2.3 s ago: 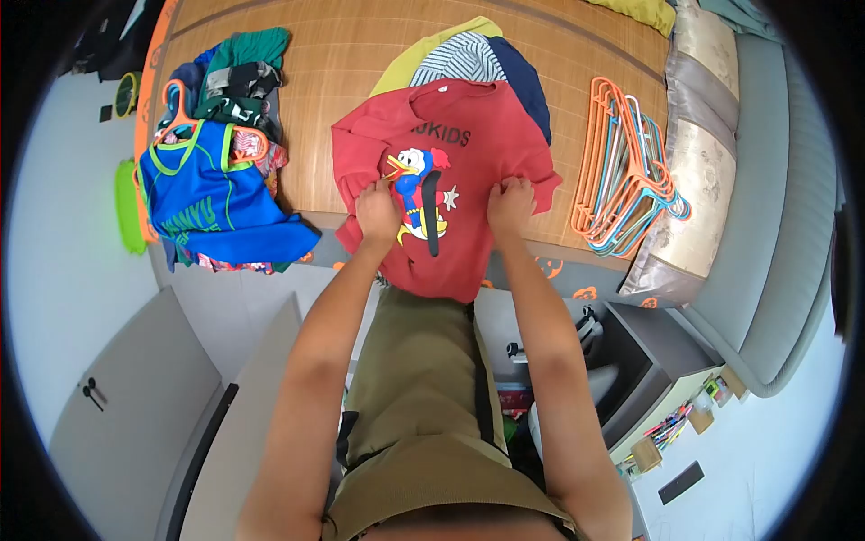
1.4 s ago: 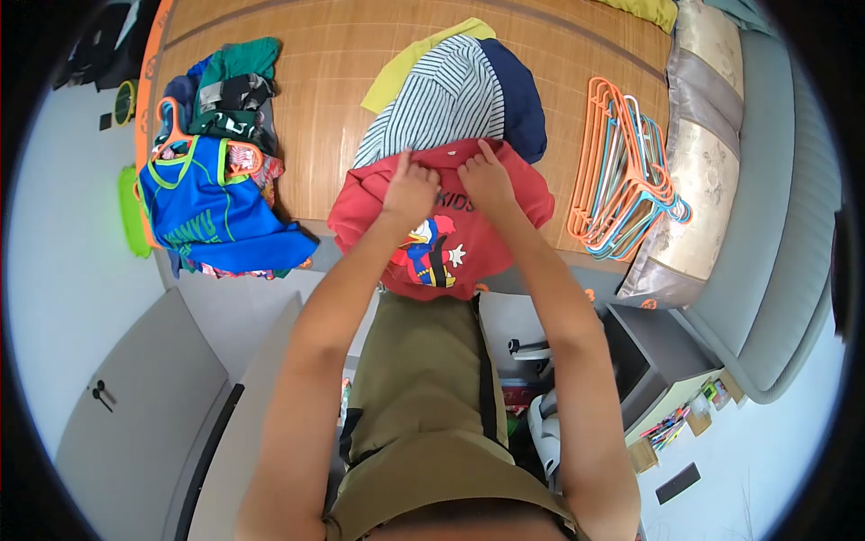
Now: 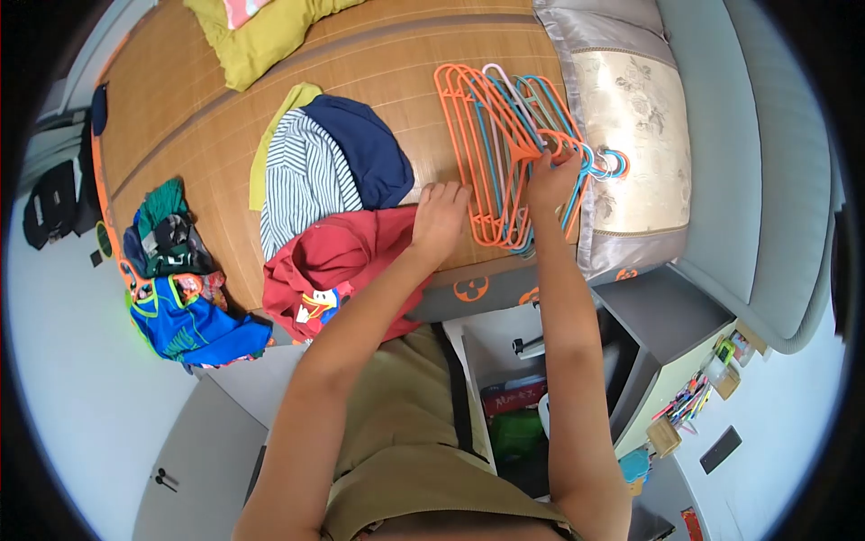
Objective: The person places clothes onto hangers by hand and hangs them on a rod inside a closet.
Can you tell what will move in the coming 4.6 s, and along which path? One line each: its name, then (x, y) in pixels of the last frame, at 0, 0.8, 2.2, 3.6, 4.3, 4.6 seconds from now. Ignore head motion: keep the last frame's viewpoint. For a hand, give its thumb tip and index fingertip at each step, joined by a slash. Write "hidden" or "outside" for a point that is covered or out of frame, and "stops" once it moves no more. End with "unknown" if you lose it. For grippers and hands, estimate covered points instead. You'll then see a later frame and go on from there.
red cartoon duck sweatshirt: (338, 270) (318, 288) (278, 367) (288, 410) (279, 427) (292, 436)
orange plastic hanger: (508, 146) (369, 180) (318, 292) (225, 360) (220, 385) (217, 384)
left hand: (460, 210)/(467, 189) (355, 222)/(349, 203) (230, 351)/(225, 339) (207, 387)/(219, 393) (216, 381)/(220, 386) (229, 383)/(228, 373)
right hand: (547, 152)/(561, 152) (389, 182)/(390, 173) (299, 282)/(305, 288) (296, 305)/(302, 294) (254, 358)/(264, 362) (254, 386)/(242, 379)

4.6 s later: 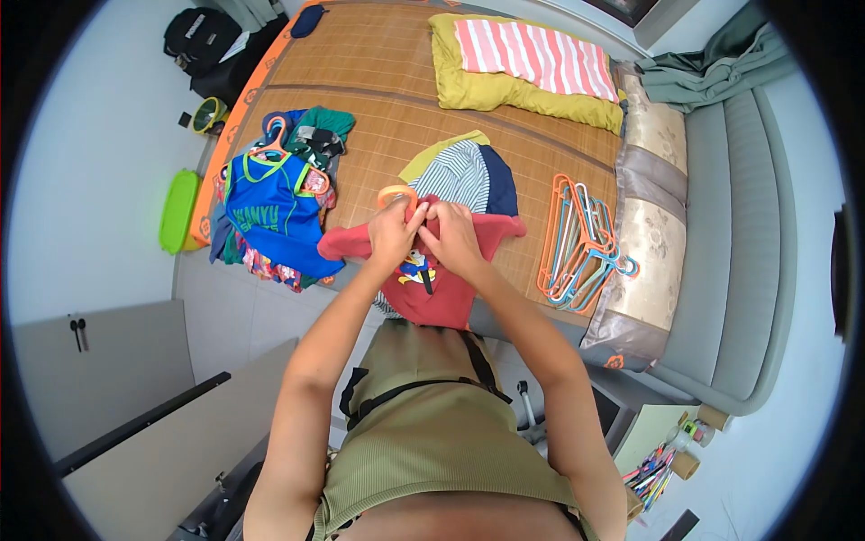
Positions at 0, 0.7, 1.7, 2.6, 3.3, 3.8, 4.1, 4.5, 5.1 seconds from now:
red cartoon duck sweatshirt: (430, 275) (381, 260) (277, 211) (250, 230) (267, 396) (327, 520) outside outside outside
orange plastic hanger: (403, 206) (338, 191) (256, 143) (208, 190) (204, 438) outside outside outside outside
bunch of clothes on hangers with blue top: (273, 206) (273, 206) (253, 176) (222, 186) (208, 365) (279, 509) outside outside outside
left hand: (425, 207)/(411, 209) (327, 210)/(315, 207) (254, 160)/(248, 158) (233, 176)/(234, 170) (177, 403)/(179, 397) outside outside outside outside
right hand: (426, 228)/(429, 214) (352, 199)/(370, 195) (269, 135)/(283, 131) (237, 179)/(228, 172) (243, 381)/(207, 376) (300, 515)/(270, 521) outside outside outside

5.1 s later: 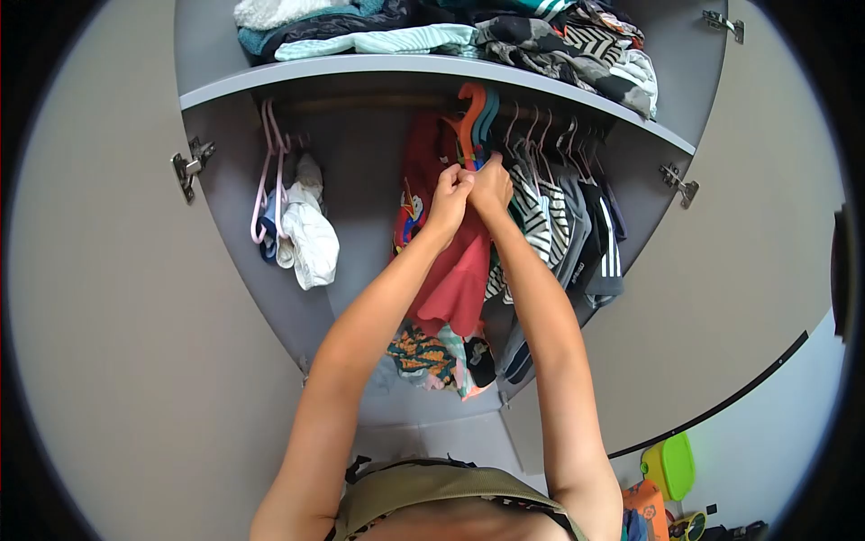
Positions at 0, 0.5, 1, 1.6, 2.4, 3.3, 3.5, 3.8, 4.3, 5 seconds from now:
red cartoon duck sweatshirt: (449, 250) (450, 242) (452, 258) (477, 257) (438, 262) (451, 273) (444, 270) (435, 272) (435, 272) hidden
orange plastic hanger: (465, 138) (465, 127) (456, 135) (478, 143) (447, 145) (451, 151) (455, 145) (455, 145) hidden hidden
bunch of clothes on hangers with blue top: (481, 169) (483, 157) (482, 181) (500, 213) (476, 239) (484, 252) (484, 248) (473, 245) (473, 245) hidden
left hand: (470, 176)/(459, 165) (463, 165)/(455, 154) (462, 162)/(460, 160) (493, 178)/(489, 157) (460, 174)/(446, 150) (469, 184)/(452, 158) (496, 206)/(486, 175) (578, 332)/(584, 310) outside outside
right hand: (464, 172)/(495, 160) (463, 160)/(491, 150) (472, 166)/(490, 149) (512, 177)/(517, 158) (479, 203)/(492, 181) (481, 190)/(493, 190) (499, 214)/(511, 207) (586, 338)/(596, 331) outside outside

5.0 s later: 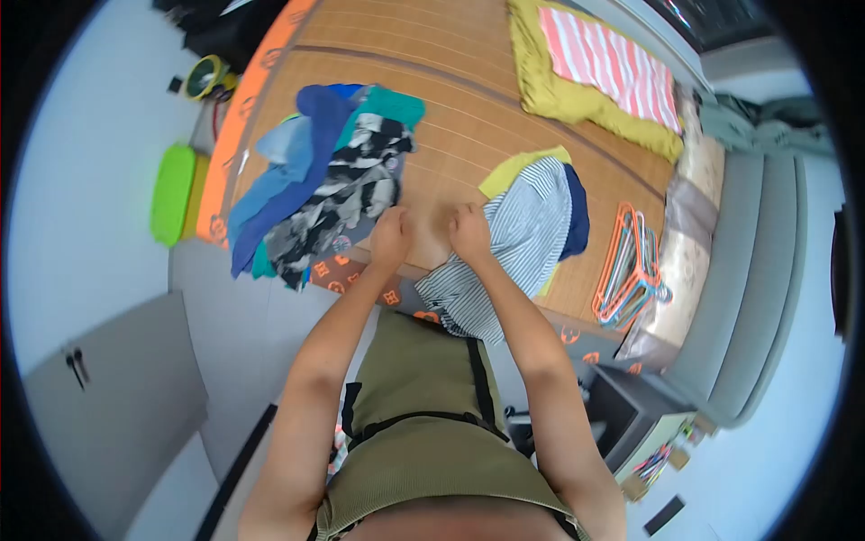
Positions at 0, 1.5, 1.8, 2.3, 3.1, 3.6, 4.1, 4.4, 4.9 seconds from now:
striped shirt with navy hood: (514, 243) (541, 260) (536, 270) (533, 254) (527, 275) (538, 276) (495, 227) (489, 229) (503, 247)
left hand: (402, 223)/(404, 210) (522, 272)/(514, 257) (540, 273)/(537, 261) (493, 217)/(494, 212) (522, 282)/(519, 272) (514, 269)/(509, 260) (466, 273)/(458, 249) (447, 258)/(442, 250) (487, 286)/(482, 277)
right hand: (453, 220)/(456, 211) (574, 264)/(589, 256) (560, 255)/(574, 240) (572, 247)/(597, 221) (521, 237)/(530, 230) (582, 232)/(584, 227) (533, 273)/(547, 255) (512, 286)/(509, 272) (537, 284)/(533, 273)

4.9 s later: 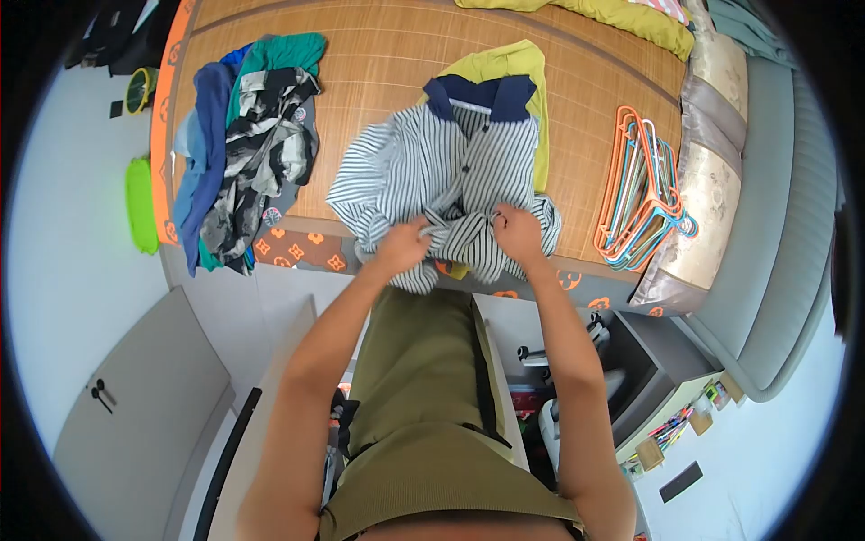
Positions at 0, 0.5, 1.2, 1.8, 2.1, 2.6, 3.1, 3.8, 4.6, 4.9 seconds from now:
striped shirt with navy hood: (450, 183) (453, 194) (490, 210) (494, 200) (494, 200) (472, 204) (471, 214) (466, 232) (480, 235) (485, 268)
orange plastic hanger: (630, 185) (630, 185) (630, 185) (630, 185) (611, 166) (553, 172) (492, 167) (459, 203) (459, 175) (474, 193)
left hand: (426, 242)/(423, 227) (412, 214)/(415, 188) (498, 213)/(502, 190) (621, 210)/(627, 196) (558, 187)/(559, 169) (459, 140)/(448, 138) (469, 163)/(457, 141) (459, 209)/(441, 195) (478, 173)/(450, 175) (487, 206)/(463, 182)
right hand: (501, 228)/(496, 213) (523, 198)/(536, 168) (587, 219)/(596, 209) (640, 192)/(638, 191) (630, 174)/(620, 182) (569, 162)/(572, 173) (482, 155)/(487, 159) (530, 168)/(527, 168) (494, 217)/(503, 207) (534, 221)/(558, 190)

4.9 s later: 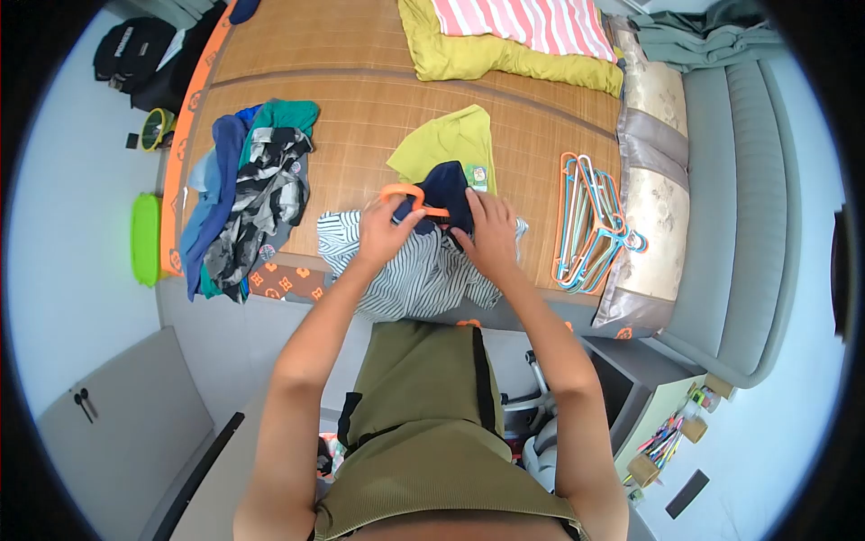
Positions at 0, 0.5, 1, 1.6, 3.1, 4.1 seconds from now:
striped shirt with navy hood: (426, 260) (432, 282) (417, 310) (281, 268) (258, 227) (295, 218)
orange plastic hanger: (419, 211) (440, 218) (444, 208) (293, 176) (273, 150) (273, 150)
yellow-green T-shirt: (446, 145) (446, 145) (446, 145) (446, 145) (446, 145) (458, 188)
left hand: (424, 213)/(408, 200) (416, 239)/(399, 218) (368, 269)/(307, 267) (250, 296)/(232, 293) (264, 237)/(244, 223) (475, 245)/(477, 238)
right hand: (461, 223)/(471, 195) (464, 238)/(463, 221) (461, 236)/(459, 222) (287, 200)/(288, 188) (311, 220)/(312, 215) (461, 196)/(465, 186)

